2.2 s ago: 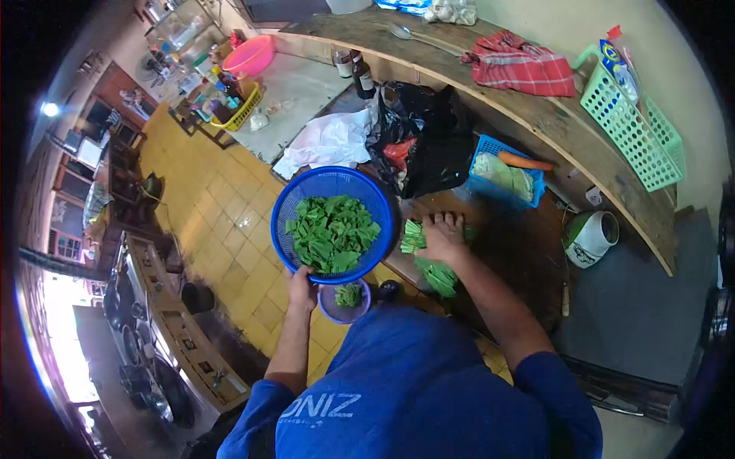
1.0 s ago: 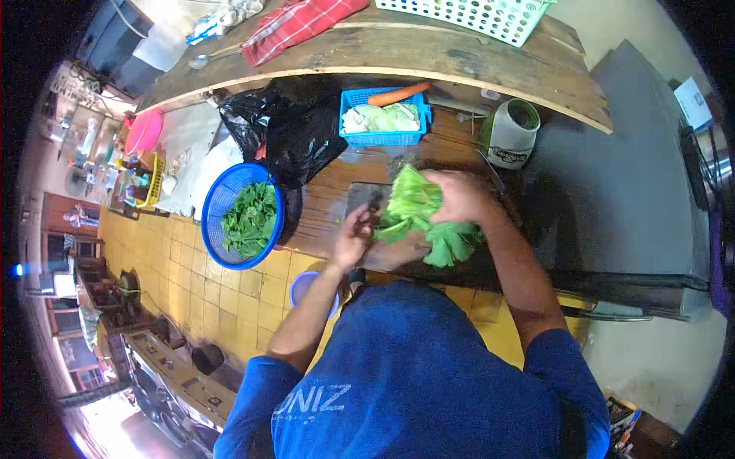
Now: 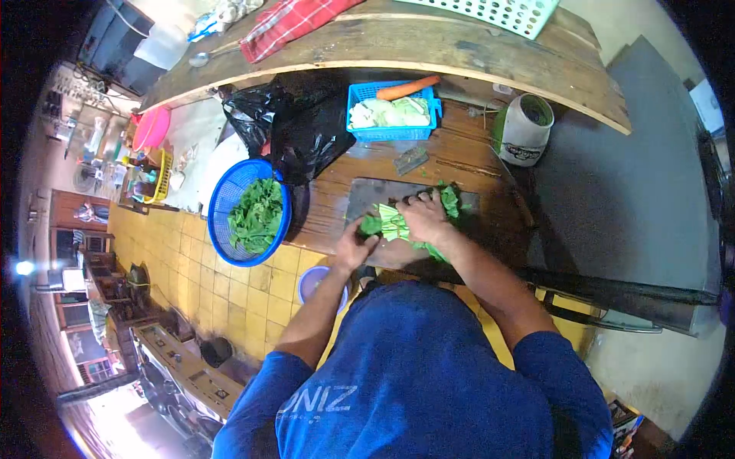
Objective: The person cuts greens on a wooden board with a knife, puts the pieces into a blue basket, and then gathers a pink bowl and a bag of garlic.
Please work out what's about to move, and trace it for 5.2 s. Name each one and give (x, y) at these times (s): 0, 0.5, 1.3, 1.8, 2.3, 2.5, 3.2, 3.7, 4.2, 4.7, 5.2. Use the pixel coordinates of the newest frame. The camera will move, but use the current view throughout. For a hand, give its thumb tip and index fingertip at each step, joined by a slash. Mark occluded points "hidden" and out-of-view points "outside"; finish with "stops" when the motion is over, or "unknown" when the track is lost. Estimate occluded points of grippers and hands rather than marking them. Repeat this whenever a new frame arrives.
bunch of leafy greens: (413, 220) (429, 223) (430, 216) (428, 219) (428, 217) (433, 221) (438, 216) (437, 216) (432, 213) stops
wooden-handled kitchen knife: (513, 190) (513, 190) (451, 230) (441, 233) (438, 246) (437, 251) (426, 226) (431, 238) (430, 230) (420, 232) (418, 229)
left hand: (369, 230)/(368, 222) (422, 208)/(420, 202) (415, 238)/(418, 207) (410, 237)/(418, 217) (411, 235)/(419, 217) (412, 236)/(420, 217) (405, 238)/(406, 216) (407, 237)/(411, 217) (406, 237)/(411, 218) (395, 236)/(396, 223) (397, 236)/(398, 221)
right hand: (413, 228)/(402, 203) (422, 231)/(425, 217) (452, 252)/(455, 246) (432, 264)/(438, 259) (429, 258)/(433, 258) (433, 271)/(436, 269) (428, 258)/(432, 262) (416, 267)/(423, 265) (427, 252)/(431, 257) (417, 261)/(423, 265) (408, 261)/(415, 257)

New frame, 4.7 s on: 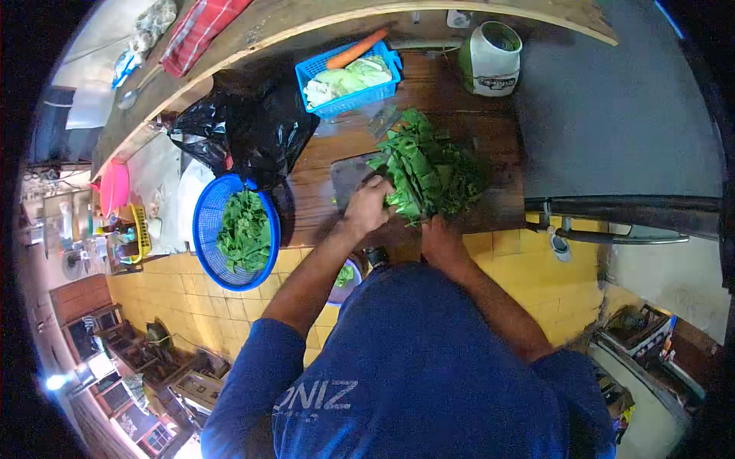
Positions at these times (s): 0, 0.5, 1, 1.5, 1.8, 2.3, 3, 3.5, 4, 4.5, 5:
wooden-handled kitchen knife: (418, 193) (413, 190) (416, 187) (403, 192) (406, 200) (394, 187) (424, 192) (391, 194) (394, 199) (402, 200) (400, 196)
left hand: (393, 205)/(390, 191) (395, 205)/(392, 188) (389, 206)/(385, 190) (386, 207)/(381, 192) (384, 205)/(382, 189) (381, 210)/(371, 194) (385, 218)/(389, 184) (382, 214)/(377, 192) (382, 211)/(377, 192) stops
right hand: (425, 225)/(432, 226) (415, 226)/(420, 220) (422, 213)/(430, 208) (406, 222)/(414, 218) (408, 232)/(415, 223) (413, 218)/(420, 216) (437, 227)/(443, 226) (409, 232)/(419, 220) (409, 236)/(422, 228) (404, 232)/(413, 226) (414, 217)/(424, 212)

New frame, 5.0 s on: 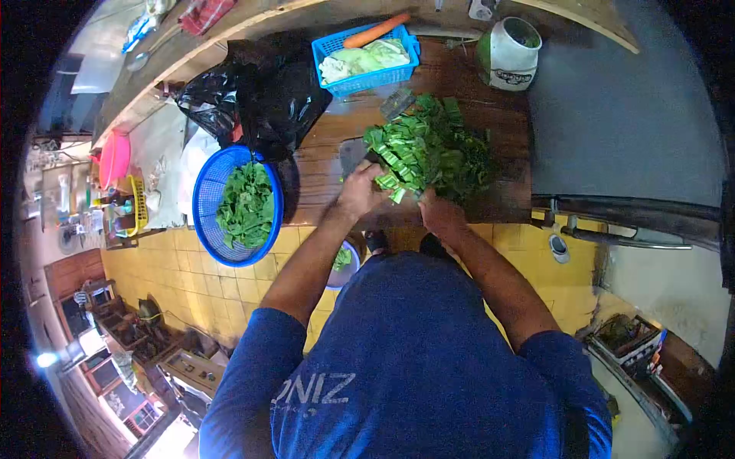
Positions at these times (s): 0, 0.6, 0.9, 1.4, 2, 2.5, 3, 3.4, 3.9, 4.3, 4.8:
round blue plastic basket: (237, 205) (237, 205) (237, 205) (237, 205) (237, 205) (237, 205) (237, 205) (237, 205) (237, 205) (237, 205) (245, 237)
wooden-handled kitchen knife: (409, 179) (417, 187) (431, 168) (502, 137) (481, 126) stops
left hand: (389, 188)/(383, 169) (392, 201)/(380, 173) (390, 192)/(396, 166) (344, 176)/(327, 152) (238, 203)/(227, 195) (217, 208)/(210, 205) (222, 195)/(221, 194) (186, 212)/(195, 207) (238, 296)/(239, 291) (266, 282)/(274, 277) (267, 284)/(265, 274)
right hand: (422, 202)/(432, 197) (430, 208)/(440, 205) (453, 204)/(461, 200) (508, 162)/(509, 162) (469, 139)/(480, 129) (382, 155)/(390, 139) (387, 189)/(393, 181) (376, 188)/(380, 179) (355, 184)/(360, 177) (417, 169)/(422, 164) (492, 143)/(498, 139)

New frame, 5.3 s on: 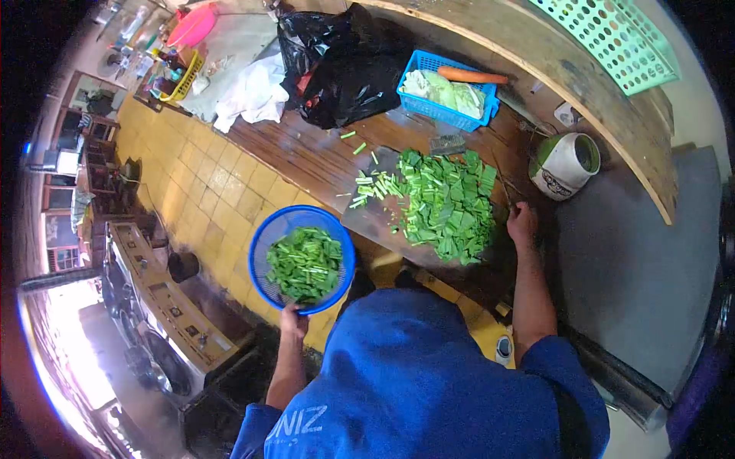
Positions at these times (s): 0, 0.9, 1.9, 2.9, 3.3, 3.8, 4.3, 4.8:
round blue plastic basket: (302, 259) (373, 259) (362, 262) (366, 257) stops
bunch of leafy greens: (444, 203) (433, 207) (411, 224) (401, 201) stops
left hand: (297, 301)/(298, 297) (362, 286)/(359, 281) (347, 288)/(345, 282) (346, 284)/(342, 279) (347, 279)/(346, 278) (352, 283)/(350, 280) (355, 286)/(353, 280) (353, 280)/(351, 276)
right hand: (512, 206)/(518, 202) (417, 216)/(427, 174) (364, 273)/(369, 248) (413, 264)/(417, 243) (485, 225)/(489, 222) (490, 176)/(491, 161) (478, 174)/(479, 168) (420, 230)/(422, 204)

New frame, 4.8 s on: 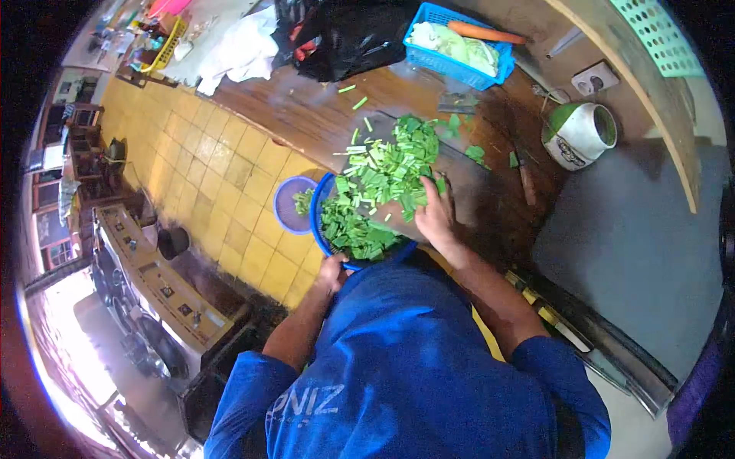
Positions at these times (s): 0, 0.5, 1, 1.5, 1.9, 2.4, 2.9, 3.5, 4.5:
round blue plastic basket: (359, 224) (353, 221) (350, 219) (346, 219) (339, 217) (339, 215) (336, 216) (340, 217) (341, 224)
bunch of leafy greens: (397, 169) (384, 168) (374, 179) (352, 222) (346, 220) (344, 220) (343, 220) (345, 224) (340, 227)
left hand: (347, 254)/(345, 249) (335, 256)/(332, 253) (331, 256)/(327, 251) (327, 257)/(325, 248) (319, 254)/(318, 241) (315, 251)/(313, 237) (316, 253)/(314, 244) (323, 252)/(319, 243) (323, 261)/(320, 249)
right hand: (422, 201)/(425, 172) (389, 210)/(375, 193) (349, 179)/(358, 159) (352, 177)/(346, 168) (347, 112)/(347, 103) (316, 179)/(314, 177) (328, 172)/(333, 164) (320, 205)/(322, 201) (339, 209)/(338, 199)

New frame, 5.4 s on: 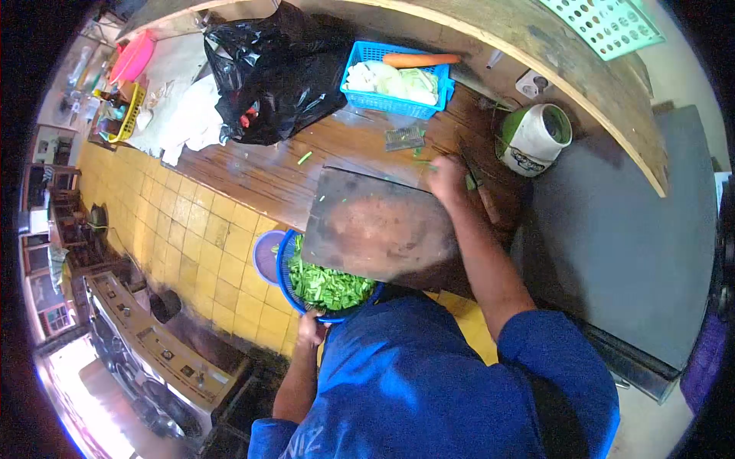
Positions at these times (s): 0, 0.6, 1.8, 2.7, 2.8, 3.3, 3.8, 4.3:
round blue plastic basket: (330, 273) (334, 276) (322, 267) (326, 273) (324, 274) (322, 278) (298, 292) (300, 298)
bunch of leafy greens: (328, 281) (333, 286) (325, 274) (325, 279) (324, 279) (322, 279) (303, 291) (304, 295)
left hand: (319, 310)/(318, 302) (324, 306)/(328, 298) (316, 310)/(314, 309) (315, 315)/(315, 310) (316, 315)/(313, 315) (321, 322)/(320, 320) (305, 333)/(309, 327) (308, 341)/(311, 336)
right hand: (429, 166)/(432, 163) (470, 232)/(470, 226) (307, 251)/(304, 247) (410, 173)/(413, 170) (328, 174)/(322, 167) (291, 239)/(290, 232) (446, 152)/(449, 150) (422, 113)/(424, 114)

